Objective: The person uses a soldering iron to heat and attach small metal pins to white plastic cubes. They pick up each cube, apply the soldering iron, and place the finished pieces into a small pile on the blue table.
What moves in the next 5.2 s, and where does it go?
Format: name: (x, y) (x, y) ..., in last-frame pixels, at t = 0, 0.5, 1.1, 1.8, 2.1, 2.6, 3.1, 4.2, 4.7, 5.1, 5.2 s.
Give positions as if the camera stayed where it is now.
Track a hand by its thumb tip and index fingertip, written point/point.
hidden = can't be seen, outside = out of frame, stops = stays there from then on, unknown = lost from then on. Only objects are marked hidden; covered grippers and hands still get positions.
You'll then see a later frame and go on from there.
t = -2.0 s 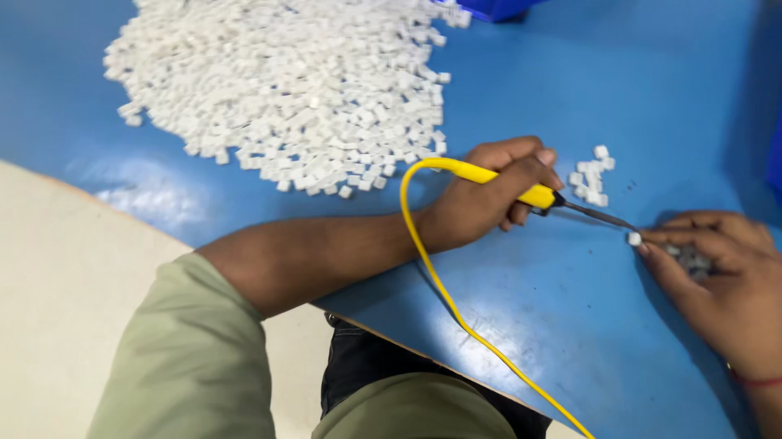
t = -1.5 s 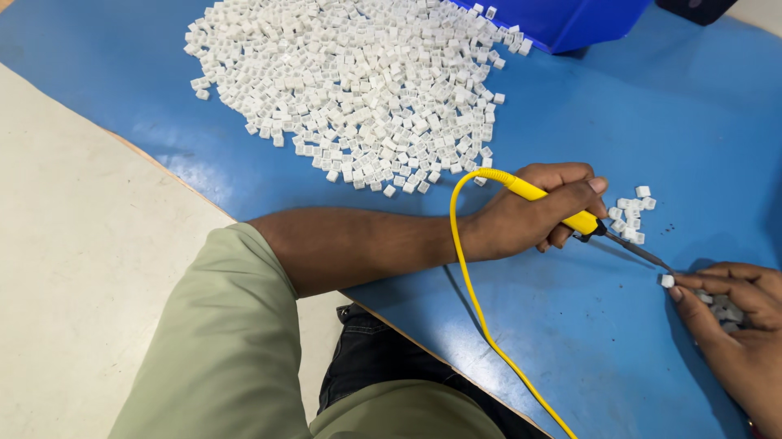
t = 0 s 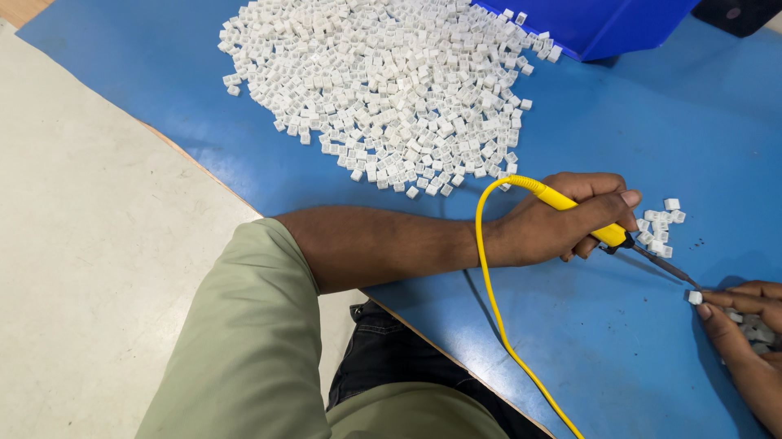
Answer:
yellow soldering iron: (604, 230) (608, 225) (637, 232) (631, 231) (634, 239) (631, 245) (626, 231) (634, 226) (633, 245) stops
small white plastic cube: (694, 298) (709, 299) (729, 307) (724, 307) (722, 305) (720, 305) (724, 307) (717, 288) stops
left hand: (632, 199)/(623, 232) (630, 192)/(622, 220) (663, 194)/(648, 229) (658, 195)/(641, 228) (662, 205)/(646, 239) (659, 215)/(643, 247) (652, 193)/(638, 226) (660, 189)/(648, 222) (663, 214)/(646, 247) stops
right hand: (702, 315)/(708, 310) (731, 316)/(736, 303) (750, 327)/(754, 308) (739, 325)/(756, 312) (741, 325)/(752, 312) (739, 323)/(750, 310) (727, 331)/(759, 325) (744, 332)/(761, 319) (741, 330)/(753, 318) (740, 328)/(749, 317) unknown

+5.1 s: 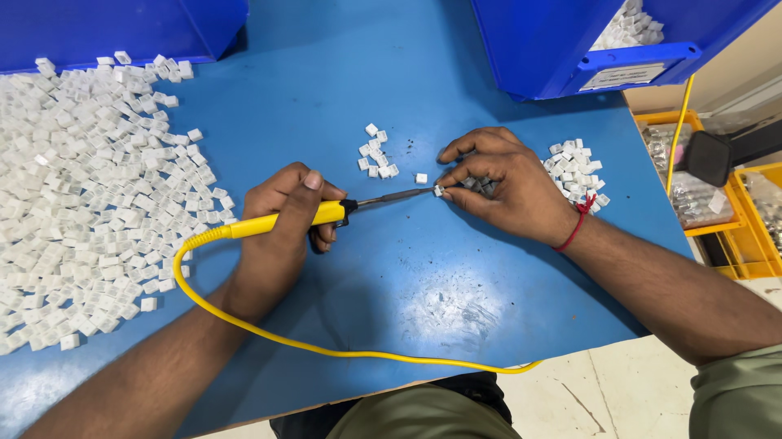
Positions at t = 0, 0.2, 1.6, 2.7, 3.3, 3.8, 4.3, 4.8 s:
yellow soldering iron: (321, 213) (321, 216) (313, 212) (315, 211) (306, 211) (297, 210) (288, 212) (284, 207)
left hand: (313, 176)/(336, 202) (313, 177)/(338, 204) (302, 174)/(330, 199) (302, 174)/(332, 199) (283, 173)/(319, 194) (268, 174)/(305, 199) (255, 198)/(283, 214) (256, 198)/(282, 215)

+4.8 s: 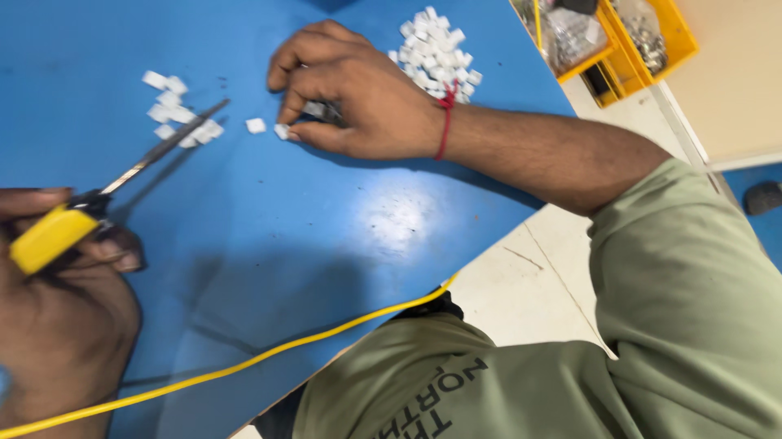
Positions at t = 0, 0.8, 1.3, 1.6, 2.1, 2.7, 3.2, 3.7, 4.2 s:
yellow soldering iron: (64, 229) (30, 231) (33, 228) (33, 228) (82, 235) (88, 236) (86, 238) (66, 237) (51, 233)
small white plastic cube: (282, 130) (188, 145) stops
left hand: outside/(71, 239) outside/(41, 201) outside/(45, 199) outside/(49, 201) (14, 193)/(112, 210) (19, 191)/(121, 209) (25, 195)/(120, 215) outside/(98, 208) outside/(79, 203)
right hand: (297, 137)/(299, 124) (290, 132)/(256, 92) (280, 147)/(271, 130) (281, 155)/(269, 139) (286, 150)/(276, 136) (283, 151)/(273, 138) (281, 152)/(272, 140) (273, 155)/(269, 140) (272, 160)/(274, 143)

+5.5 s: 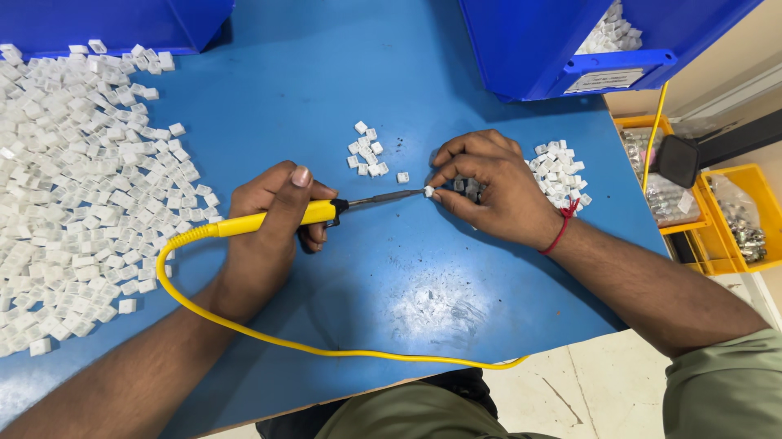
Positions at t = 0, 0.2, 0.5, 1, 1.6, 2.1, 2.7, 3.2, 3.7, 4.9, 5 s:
yellow soldering iron: (312, 212) (312, 213) (307, 212) (311, 216) (295, 200) (295, 201) (294, 201) (294, 202) (303, 210) (309, 214) (308, 214)
small white plastic cube: (429, 191) (430, 190) (428, 192) (428, 191) (404, 173) stops
left hand: (301, 172)/(329, 202) (303, 172)/(329, 203) (297, 171)/(325, 201) (303, 175)/(328, 206) (268, 160)/(308, 185) (271, 160)/(308, 186) (270, 161)/(307, 186) (271, 162)/(310, 189) (290, 169)/(321, 200) (299, 175)/(327, 203) (300, 175)/(328, 204)
right hand: (438, 202)/(436, 190) (438, 201)/(436, 190) (438, 202)/(436, 190) (437, 202)/(434, 189) (435, 207)/(431, 155) (446, 196)/(435, 183) (429, 204)/(429, 182) (429, 207)/(429, 194) (437, 204)/(435, 195) stops

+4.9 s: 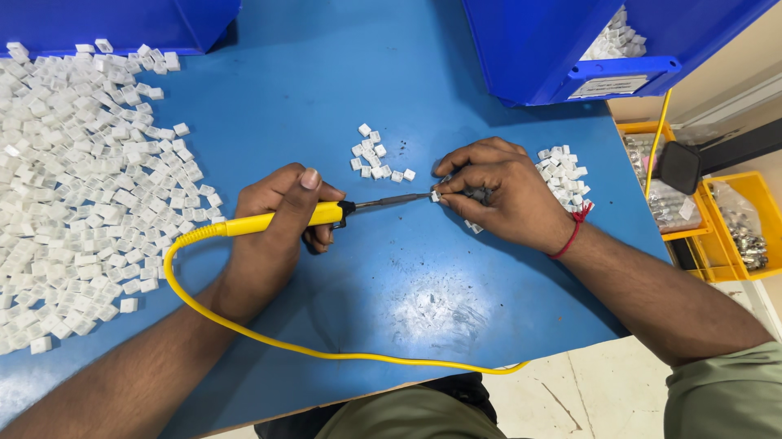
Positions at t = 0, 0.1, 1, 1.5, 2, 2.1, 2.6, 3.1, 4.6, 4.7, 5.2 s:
yellow soldering iron: (318, 213) (317, 214) (319, 215) (308, 206) (308, 206) (307, 205) (310, 212) (312, 214) (295, 202) stops
small white plastic cube: (435, 196) (434, 196) (435, 196) (434, 198) (431, 200) (428, 199) (431, 198) (432, 197) (411, 167) stops
small white plastic cube: hidden hidden hidden hidden hidden hidden hidden hidden (446, 181) (447, 179) (429, 198)
left hand: (309, 175)/(335, 203) (310, 175)/(336, 204) (314, 178)/(337, 205) (295, 164)/(327, 194) (294, 165)/(325, 193) (293, 163)/(325, 194) (300, 172)/(328, 204) (304, 172)/(331, 202) (272, 158)/(312, 188) stops
right hand: (444, 203)/(443, 198) (445, 202)/(444, 198) (444, 203)/(441, 197) (439, 209)/(445, 194) (437, 215)/(440, 199) (440, 212)/(436, 199) (442, 209)/(439, 196) (440, 208)/(438, 196) (454, 192)/(452, 164) (458, 189)/(458, 170) (439, 206)/(435, 197)

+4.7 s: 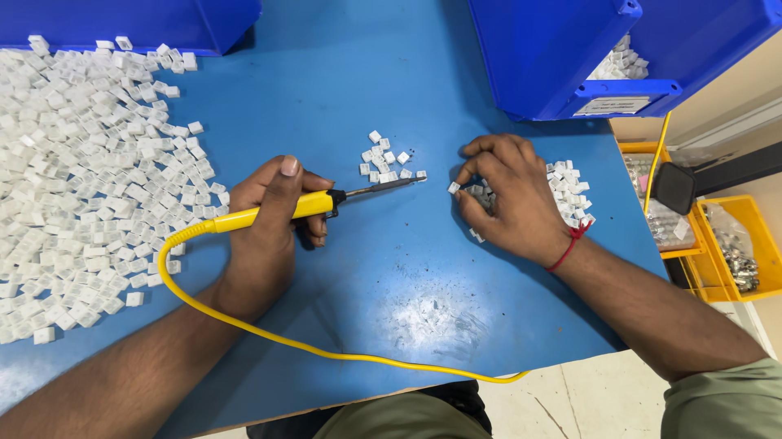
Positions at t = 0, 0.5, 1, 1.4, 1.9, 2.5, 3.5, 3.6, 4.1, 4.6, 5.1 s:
yellow soldering iron: (308, 205) (309, 207) (318, 217) (319, 217) (320, 219) (310, 209) (315, 217) (315, 217) (317, 218) (318, 220) (304, 204)
small white plastic cube: (453, 188) (435, 206) (436, 204) (435, 203) (435, 204) (435, 205) (433, 205) (432, 205) (432, 205) (432, 205) (414, 183)
left hand: (289, 164)/(324, 193) (291, 165)/(326, 194) (310, 174)/(336, 208) (314, 175)/(338, 208) (316, 177)/(339, 211) (292, 168)/(327, 197) (305, 174)/(334, 207) (308, 173)/(335, 208) (309, 174)/(336, 209) (308, 174)/(337, 209) (282, 161)/(320, 193)
right hand: (464, 197)/(464, 179) (446, 214)/(442, 205) (445, 213)/(443, 206) (445, 213)/(443, 206) (445, 213)/(443, 206) (441, 218)/(448, 202) (441, 216)/(438, 204) (441, 215)/(439, 204) (440, 216)/(439, 205) (441, 215)/(439, 204) (443, 219)/(437, 179)

